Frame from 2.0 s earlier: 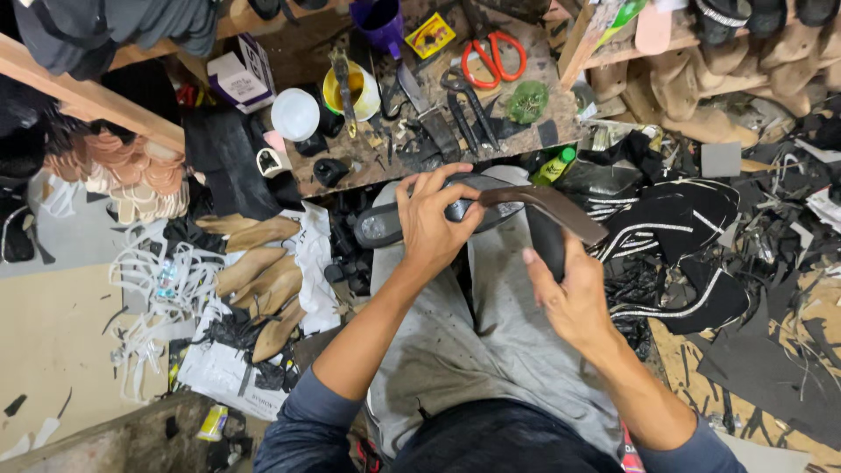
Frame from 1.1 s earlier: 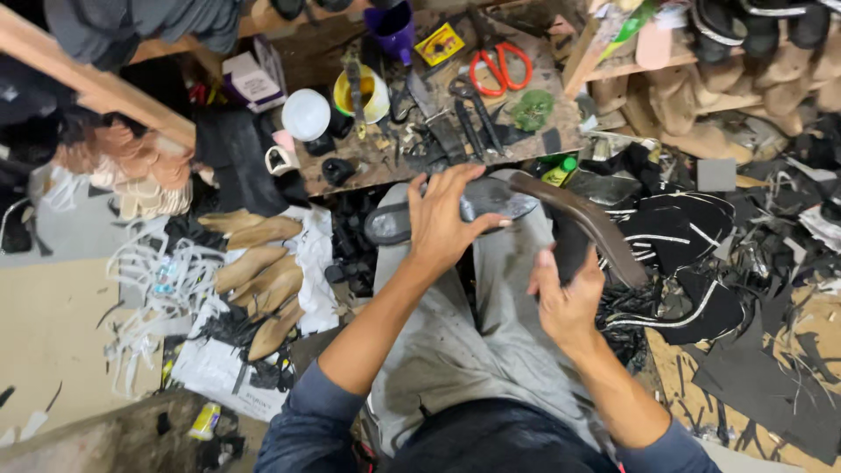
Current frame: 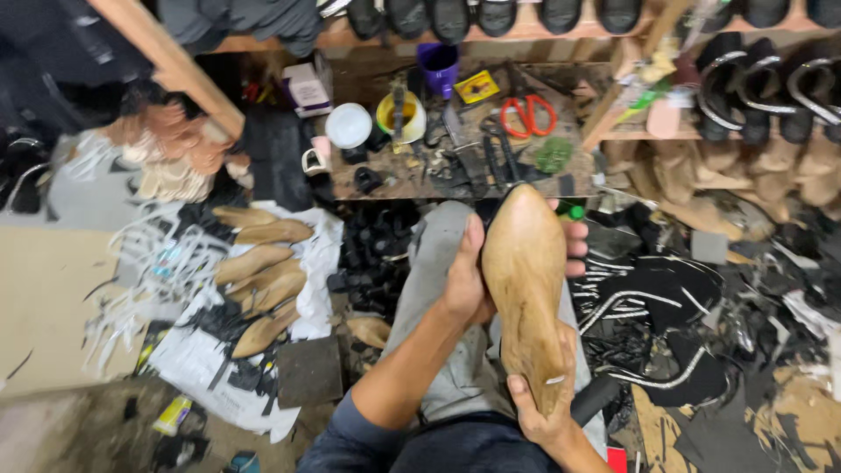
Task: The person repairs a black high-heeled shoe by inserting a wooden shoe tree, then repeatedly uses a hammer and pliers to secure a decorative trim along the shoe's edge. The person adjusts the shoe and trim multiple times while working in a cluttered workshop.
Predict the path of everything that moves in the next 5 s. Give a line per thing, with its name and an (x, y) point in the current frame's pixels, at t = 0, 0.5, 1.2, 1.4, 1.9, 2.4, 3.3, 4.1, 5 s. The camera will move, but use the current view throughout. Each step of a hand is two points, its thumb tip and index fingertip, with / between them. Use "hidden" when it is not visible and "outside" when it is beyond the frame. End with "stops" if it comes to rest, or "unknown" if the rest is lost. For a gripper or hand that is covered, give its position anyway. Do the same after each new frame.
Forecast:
wooden shoe last with black insole: (528, 292) (503, 294) (475, 251) (477, 250) (479, 249) (444, 252) (473, 270) (451, 369) (448, 387)
black shoe upper with rhinestone trim: (690, 371) (690, 371) (690, 371) (690, 371) (690, 371) (725, 375) (810, 323) (457, 306) (439, 326)
left hand: (468, 224)/(556, 210) (442, 228)/(515, 213) (463, 249)/(476, 230) (475, 263)/(480, 224) (476, 259)/(488, 223) (444, 260)/(454, 224) (472, 285)/(481, 227) (380, 347)/(408, 336) (401, 367)/(408, 373)
right hand: (513, 381)/(560, 337) (501, 375)/(541, 324) (541, 345)/(546, 320) (630, 345)/(631, 328) (667, 369)/(662, 360) (723, 354)/(713, 356) (838, 381)/outside (512, 334)/(504, 328) (479, 373)/(485, 375)

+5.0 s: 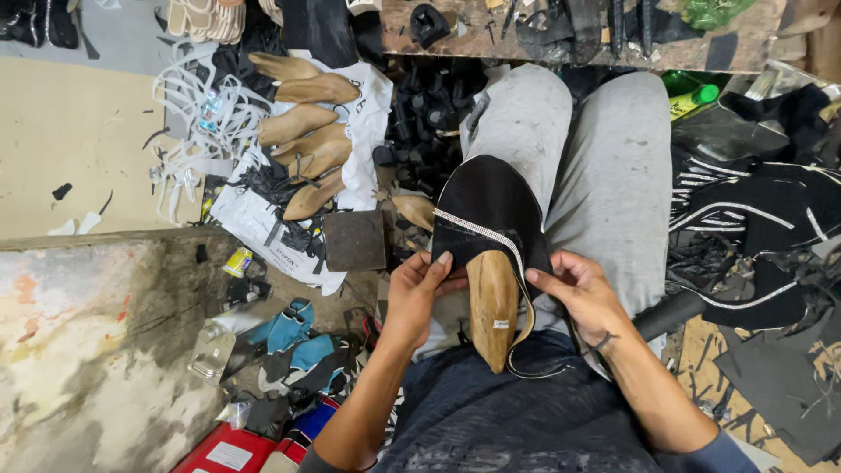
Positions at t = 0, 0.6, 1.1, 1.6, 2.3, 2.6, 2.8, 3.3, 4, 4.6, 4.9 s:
wooden shoe last with black insole: (493, 286) (490, 289) (487, 277) (533, 203) (516, 342) (515, 330) (517, 306) (513, 312) (475, 350) (495, 353) (509, 327)
black shoe upper with rhinestone trim: (489, 213) (485, 209) (493, 190) (539, 76) (529, 279) (531, 251) (522, 213) (517, 224) (459, 272) (489, 273) (513, 246)
left hand: (444, 259)/(450, 266) (445, 256)/(451, 256) (456, 244)/(469, 221) (474, 163)/(485, 165) (476, 312)/(466, 310) (471, 284)/(474, 285) (469, 267)/(469, 283) (465, 274)/(465, 285) (461, 294)/(483, 295) (507, 274)/(554, 296) (498, 274)/(544, 279)
right hand: (530, 274)/(536, 277) (539, 266)/(548, 269) (549, 252)/(560, 252) (603, 163)/(613, 159) (585, 318)/(599, 317) (579, 296)/(584, 291) (567, 275)/(567, 277) (564, 280)/(562, 280) (538, 300)/(546, 299) (540, 301)/(526, 284) (624, 229)/(583, 172)

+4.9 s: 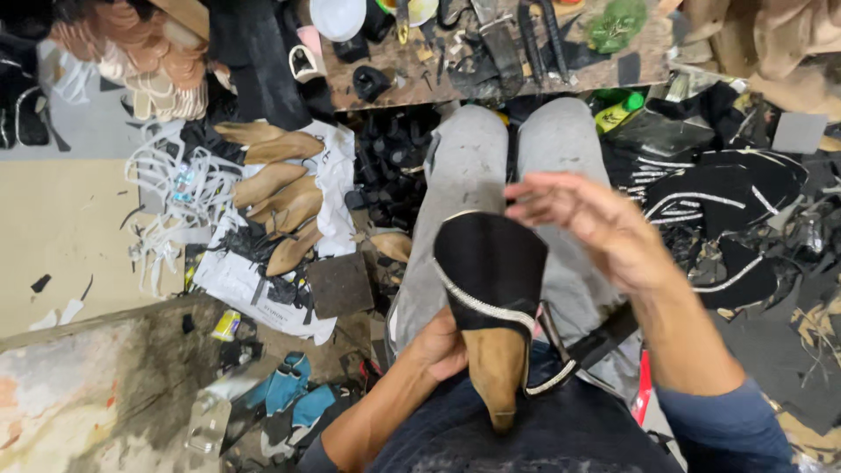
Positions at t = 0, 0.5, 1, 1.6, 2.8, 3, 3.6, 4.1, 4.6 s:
wooden shoe last with black insole: (494, 348) (515, 345) (496, 282) (482, 243) (510, 287) (508, 264) (538, 145) (518, 141) (512, 147)
black shoe upper with rhinestone trim: (490, 269) (522, 269) (486, 201) (457, 156) (501, 198) (512, 179) (586, 136) (563, 127) (550, 136)
left hand: (475, 299)/(519, 297) (494, 307)/(509, 308) (471, 264)/(517, 260) (462, 229)/(501, 217) (484, 263)/(512, 251) (470, 237)/(477, 236) (532, 161)/(539, 134) (525, 163)/(518, 113) (508, 162)/(510, 122)
right hand: (571, 242)/(529, 197) (529, 231)/(536, 221) (555, 160)/(551, 118) (549, 228)/(533, 219) (559, 235)/(551, 228) (611, 214)/(611, 207) (542, 170)/(554, 123) (543, 161)/(546, 156) (524, 164)/(543, 100)

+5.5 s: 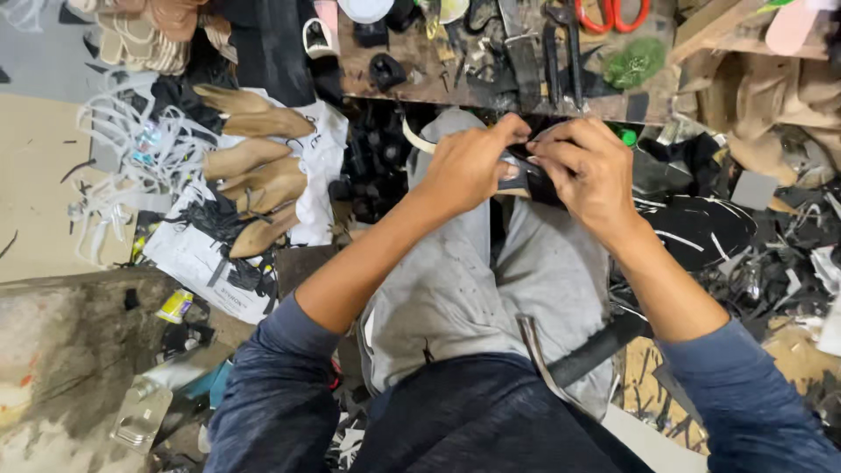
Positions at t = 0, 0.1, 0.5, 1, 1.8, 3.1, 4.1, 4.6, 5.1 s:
wooden shoe last with black insole: (519, 171) (520, 175) (516, 178) (516, 179) (524, 173) (545, 212) (445, 161) (434, 166) (410, 185)
black shoe upper with rhinestone trim: (541, 177) (542, 181) (540, 187) (540, 186) (597, 176) (520, 97) (426, 91) (428, 82) (433, 76)
left hand: (513, 170)/(520, 130) (515, 171)/(524, 131) (512, 176)/(524, 143) (511, 179)/(520, 148) (503, 185)/(524, 151) (441, 167)/(473, 129) (386, 132)/(478, 121) (378, 125)/(472, 115) (430, 142)/(471, 128)
right hand: (535, 161)/(537, 152) (536, 161)/(538, 150) (535, 172)/(534, 159) (537, 174)/(530, 162) (549, 224)/(540, 182) (552, 269)/(602, 202) (538, 285)/(528, 268) (477, 328)/(474, 298) (431, 367)/(432, 338)

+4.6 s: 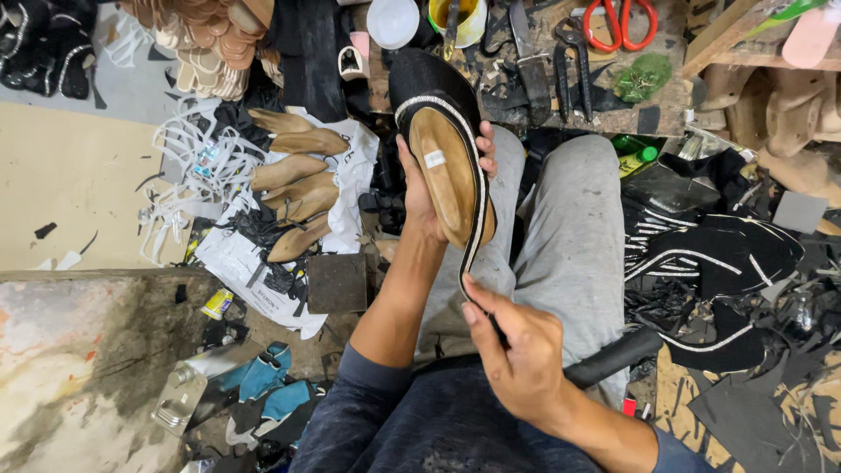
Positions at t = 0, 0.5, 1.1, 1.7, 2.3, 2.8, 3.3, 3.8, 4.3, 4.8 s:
wooden shoe last with black insole: (444, 168) (419, 181) (556, 105) (530, 169) (522, 168) (520, 172) (516, 170) (533, 171) (546, 173) (555, 173)
black shoe upper with rhinestone trim: (434, 89) (435, 82) (610, 105) (565, 183) (572, 181) (565, 183) (559, 181) (584, 178) (595, 185) (604, 176)
left hand: (396, 132)/(478, 122) (438, 143)/(473, 131) (547, 167)/(523, 74) (515, 164)/(536, 135) (515, 166)/(537, 138) (511, 165)/(529, 142) (515, 165)/(529, 135) (513, 170)/(534, 143) (515, 170)/(536, 144) (522, 168)/(540, 142)
right hand: (471, 308)/(469, 280) (427, 341)/(426, 311) (623, 235)/(644, 206) (548, 170)/(545, 143) (578, 170)/(552, 145) (552, 168)/(543, 149) (543, 161)/(533, 149) (619, 143)/(610, 122) (641, 165)/(635, 167) (661, 132)/(651, 123)

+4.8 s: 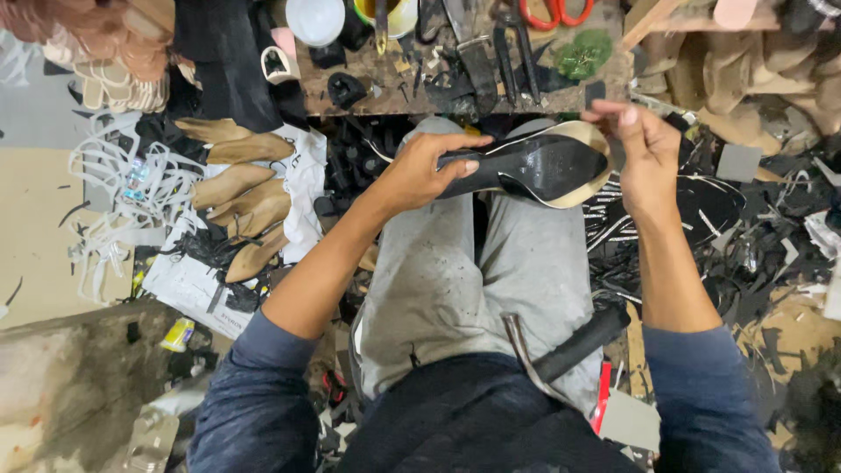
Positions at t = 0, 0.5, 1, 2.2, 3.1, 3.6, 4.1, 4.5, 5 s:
wooden shoe last with black insole: (506, 168) (475, 170) (477, 173) (478, 168) (435, 165) (418, 158) (404, 160) (397, 173) (429, 202)
black shoe upper with rhinestone trim: (555, 167) (516, 171) (514, 177) (518, 170) (403, 48) (373, 89) (337, 86) (336, 79) (394, 87)
left hand: (472, 167)/(487, 137) (469, 165)/(481, 133) (465, 164)/(479, 133) (471, 169)/(481, 119) (356, 131)/(469, 116) (351, 129)/(438, 125) (332, 143)/(430, 137) (324, 159)/(433, 142) (348, 191)/(471, 165)
right hand: (606, 117)/(594, 108) (501, 148)/(493, 136) (497, 160)/(494, 149) (479, 132)/(479, 100) (544, 242)/(547, 231) (514, 297)/(510, 283) (442, 321)/(444, 307) (411, 328)/(411, 301) (499, 296)/(523, 238)

